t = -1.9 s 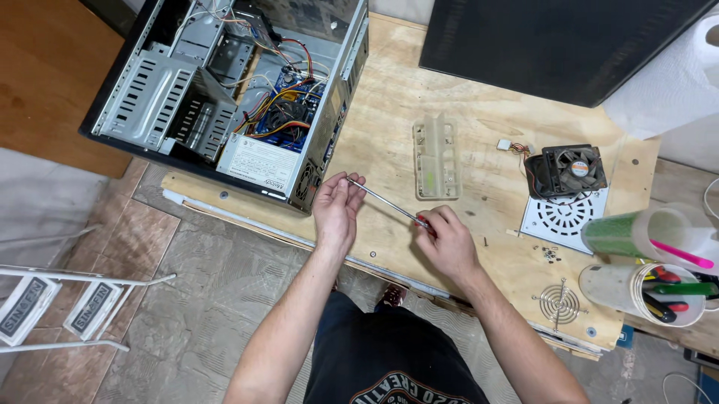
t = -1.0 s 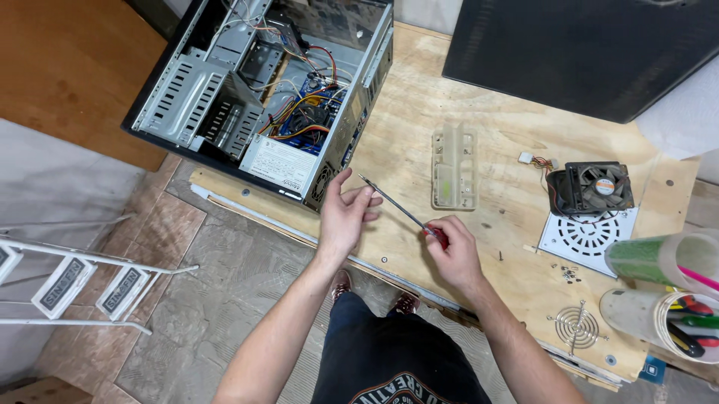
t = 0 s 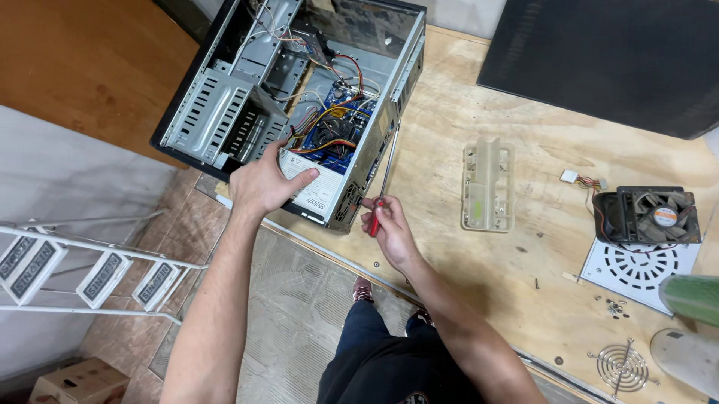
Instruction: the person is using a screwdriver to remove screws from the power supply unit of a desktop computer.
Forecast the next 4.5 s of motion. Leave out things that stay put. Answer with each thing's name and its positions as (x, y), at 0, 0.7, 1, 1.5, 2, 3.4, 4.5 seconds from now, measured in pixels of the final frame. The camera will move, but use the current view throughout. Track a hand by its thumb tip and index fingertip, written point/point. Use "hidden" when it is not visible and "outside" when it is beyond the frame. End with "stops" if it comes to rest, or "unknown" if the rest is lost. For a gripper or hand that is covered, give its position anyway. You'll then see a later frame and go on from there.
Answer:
red-handled screwdriver: (385, 184) (409, 205) (410, 215) (410, 213) (411, 209) (415, 207) (420, 210)
right hand: (379, 207)/(377, 198) (430, 232)/(427, 220) (434, 237)/(431, 225) (433, 233)/(430, 222) (438, 229)/(436, 217) (439, 224)/(437, 211) (442, 231)/(445, 210)

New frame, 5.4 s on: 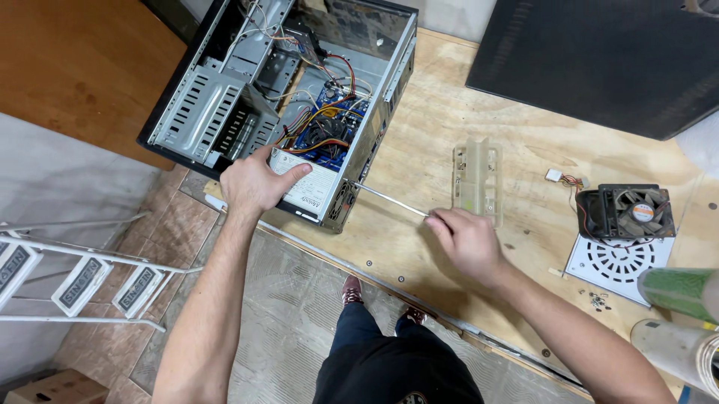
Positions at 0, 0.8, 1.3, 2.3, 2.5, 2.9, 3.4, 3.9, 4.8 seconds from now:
red-handled screwdriver: (404, 205) (406, 209) (402, 207) (402, 204) (404, 203) (405, 200) (403, 203) (402, 211) (441, 228)
left hand: (314, 167)/(276, 150) (313, 164)/(277, 147) (312, 164)/(276, 147) (315, 166)/(278, 149) (314, 163)/(278, 147) (314, 163)/(278, 146) (312, 163)/(277, 140) (313, 159)/(279, 139) (295, 157)/(284, 142)
right hand: (426, 220)/(427, 215) (420, 237)/(430, 212) (425, 218)/(422, 218) (425, 222)/(419, 215) (427, 218)/(426, 209) (429, 211)/(425, 206) (421, 221)/(417, 216) (424, 223)/(417, 223) (454, 255)/(448, 252)

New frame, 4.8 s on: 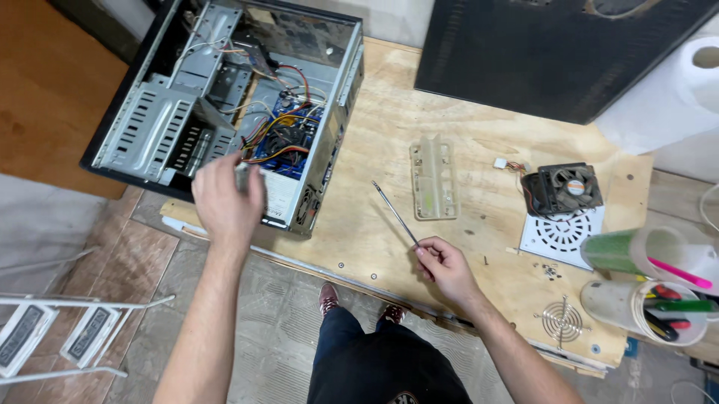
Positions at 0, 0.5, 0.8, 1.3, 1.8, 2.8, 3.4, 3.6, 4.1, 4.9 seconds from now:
red-handled screwdriver: (404, 226) (434, 260) (440, 269) (509, 251) stops
clear plastic screw organizer box: (435, 180) (435, 180) (435, 180) (435, 180) (436, 180) (421, 211) (423, 210) (421, 212) (423, 214) (427, 218)
left hand: (254, 169)/(242, 154) (400, 203)/(410, 192) (419, 219)/(424, 214) (429, 223)/(433, 220) (432, 200)/(453, 199) (453, 225)/(449, 216) (423, 225)/(426, 197) (409, 226)/(409, 182) (409, 228)/(400, 184) (411, 230)/(404, 191)
right hand: (419, 250)/(414, 248) (444, 285)/(440, 279) (444, 296)/(443, 290) (499, 272)/(507, 272) stops

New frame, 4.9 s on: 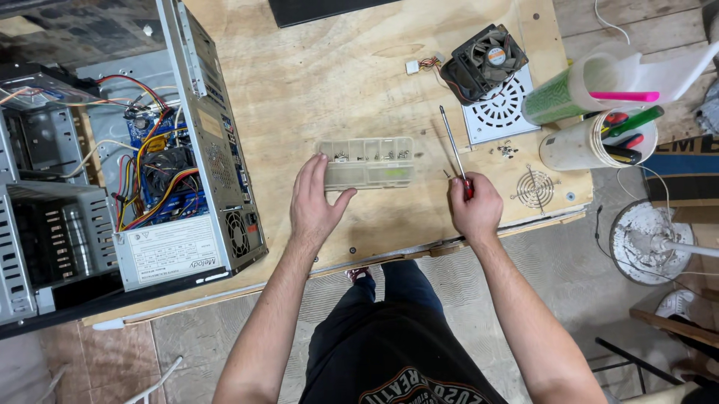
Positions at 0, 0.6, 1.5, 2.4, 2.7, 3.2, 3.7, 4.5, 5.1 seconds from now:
red-handled screwdriver: (455, 153) (457, 151) (456, 153) (455, 152) (455, 152) (457, 153) (457, 158) (373, 199) (386, 191)
left hand: (355, 189)/(326, 156) (356, 189)/(325, 154) (352, 189)/(329, 193) (353, 189)/(329, 177) (353, 189)/(329, 177) (353, 190)/(330, 179) (351, 189)/(330, 174) (350, 190)/(335, 175) (344, 187)/(327, 171)
right hand: (455, 179)/(462, 175) (456, 177)/(463, 175) (456, 178)/(463, 176) (454, 179)/(463, 176) (454, 179)/(463, 176) (454, 179)/(463, 176) (467, 188)/(464, 178) (392, 214)/(389, 208) (414, 208)/(409, 199)

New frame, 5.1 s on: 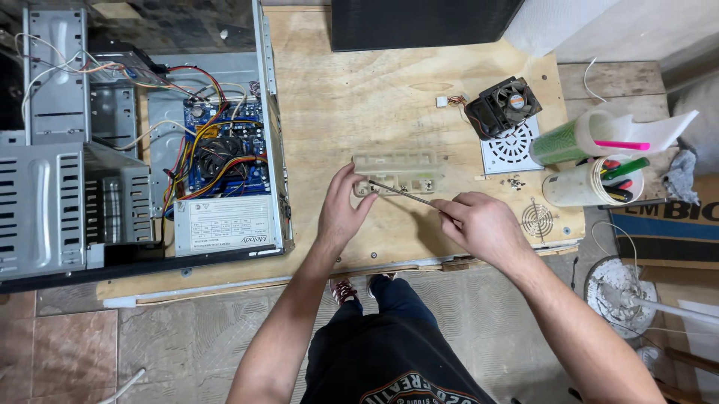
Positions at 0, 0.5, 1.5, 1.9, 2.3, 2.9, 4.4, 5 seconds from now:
red-handled screwdriver: (418, 199) (416, 199) (417, 199) (424, 201) (428, 204) (433, 204) (441, 198) (367, 211)
left hand: (375, 194)/(362, 178) (364, 190)/(361, 182) (349, 196)/(358, 191) (355, 202)/(364, 197) (360, 205)/(369, 200) (362, 203)/(370, 199) (399, 194)/(383, 193) (219, 193)/(161, 201)
right hand: (443, 216)/(438, 208) (443, 215)/(436, 206) (442, 207)/(433, 202) (450, 206)/(441, 202) (456, 209)/(446, 205) (459, 210)/(450, 205) (465, 207)/(455, 201) (392, 229)/(384, 221)

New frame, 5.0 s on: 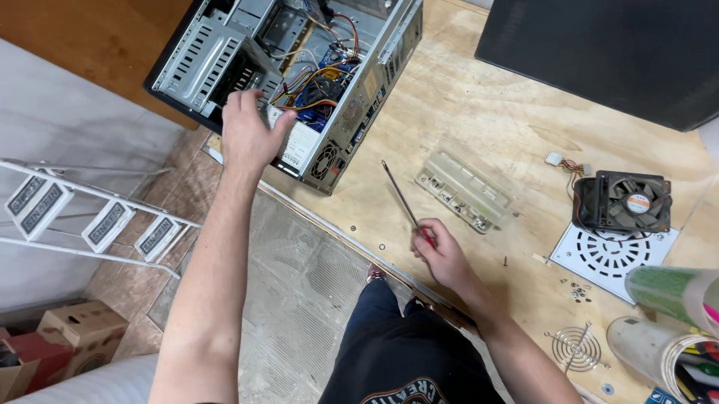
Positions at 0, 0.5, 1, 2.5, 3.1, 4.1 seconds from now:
red-handled screwdriver: (408, 208) (368, 162) (367, 156) (381, 169) (395, 184) (391, 181)
left hand: (295, 113)/(259, 96) (303, 106)/(265, 112) stops
right hand: (418, 237)/(416, 226) (362, 180)/(358, 177) (360, 175)/(355, 173) (384, 193)/(379, 188) (412, 200)/(409, 190) (406, 196)/(403, 185)

